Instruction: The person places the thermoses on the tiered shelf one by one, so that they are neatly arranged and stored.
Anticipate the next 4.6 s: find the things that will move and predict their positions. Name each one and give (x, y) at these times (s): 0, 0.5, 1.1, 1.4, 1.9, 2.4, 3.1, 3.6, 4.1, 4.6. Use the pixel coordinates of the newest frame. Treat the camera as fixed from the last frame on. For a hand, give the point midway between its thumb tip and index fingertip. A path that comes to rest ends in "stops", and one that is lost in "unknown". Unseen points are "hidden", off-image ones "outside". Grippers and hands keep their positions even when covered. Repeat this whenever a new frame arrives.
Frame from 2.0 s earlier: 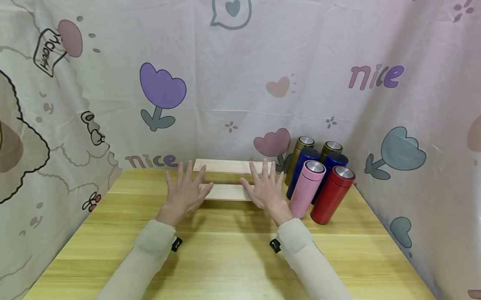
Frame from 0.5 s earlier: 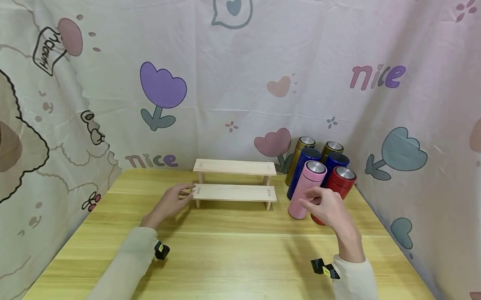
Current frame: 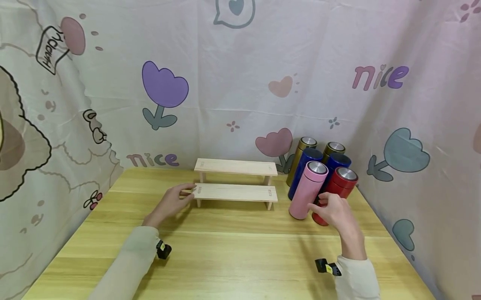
pink thermos: (308, 190) (308, 190) (308, 190) (308, 189) (307, 189) (303, 186) (297, 180) (297, 177) (299, 170) (295, 163)
right hand: (311, 205) (309, 207) (303, 203) (302, 203) (301, 204) (299, 201) (292, 194) (292, 191) (293, 184) (288, 176)

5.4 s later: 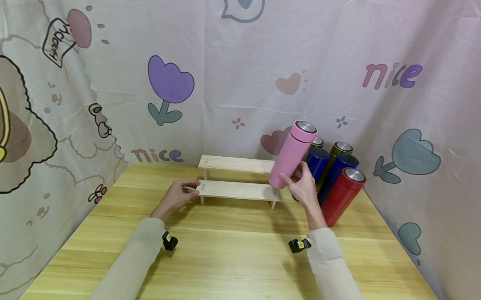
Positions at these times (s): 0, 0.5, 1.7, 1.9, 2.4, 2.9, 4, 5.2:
pink thermos: (292, 155) (285, 150) (275, 144) (273, 142) (267, 140) (259, 138) (240, 134) (228, 133)
right hand: (283, 168) (275, 164) (266, 157) (265, 156) (259, 153) (251, 152) (233, 147) (222, 145)

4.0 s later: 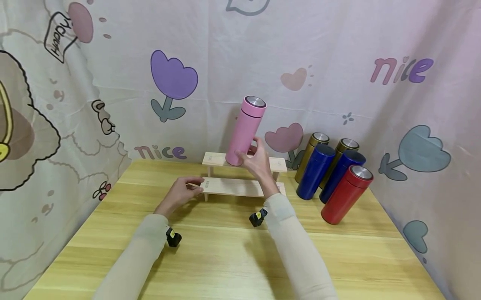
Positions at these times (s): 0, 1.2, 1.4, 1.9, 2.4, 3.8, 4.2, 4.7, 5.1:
pink thermos: (245, 131) (233, 130) (232, 131) (228, 132) (224, 131) stops
right hand: (237, 144) (226, 142) (225, 143) (223, 143) (221, 142) (238, 156) (250, 170) (267, 180) (283, 184)

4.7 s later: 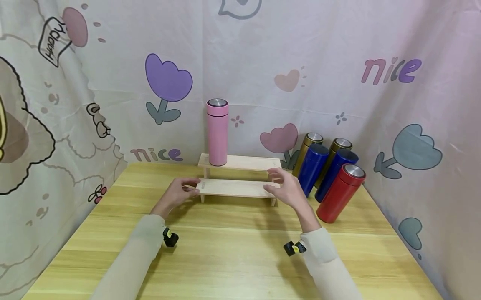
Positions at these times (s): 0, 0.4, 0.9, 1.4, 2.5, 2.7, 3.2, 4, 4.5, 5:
right hand: (262, 180) (277, 184) (298, 192) (330, 196) (355, 198) (350, 199) (341, 203) (333, 209) stops

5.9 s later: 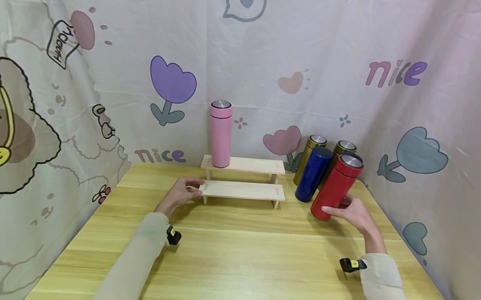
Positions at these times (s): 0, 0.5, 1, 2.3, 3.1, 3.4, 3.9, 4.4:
red thermos: (337, 187) (328, 183) (317, 175) (297, 152) (287, 148) (284, 146) (278, 145) (271, 142)
right hand: (325, 203) (317, 199) (307, 190) (287, 168) (279, 163) (275, 161) (269, 160) (264, 156)

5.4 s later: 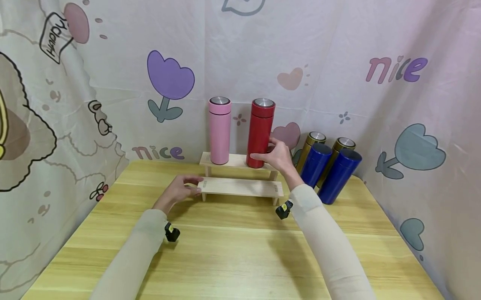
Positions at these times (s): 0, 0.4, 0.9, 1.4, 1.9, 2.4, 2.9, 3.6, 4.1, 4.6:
red thermos: (260, 133) (258, 132) (256, 131) (253, 133) stops

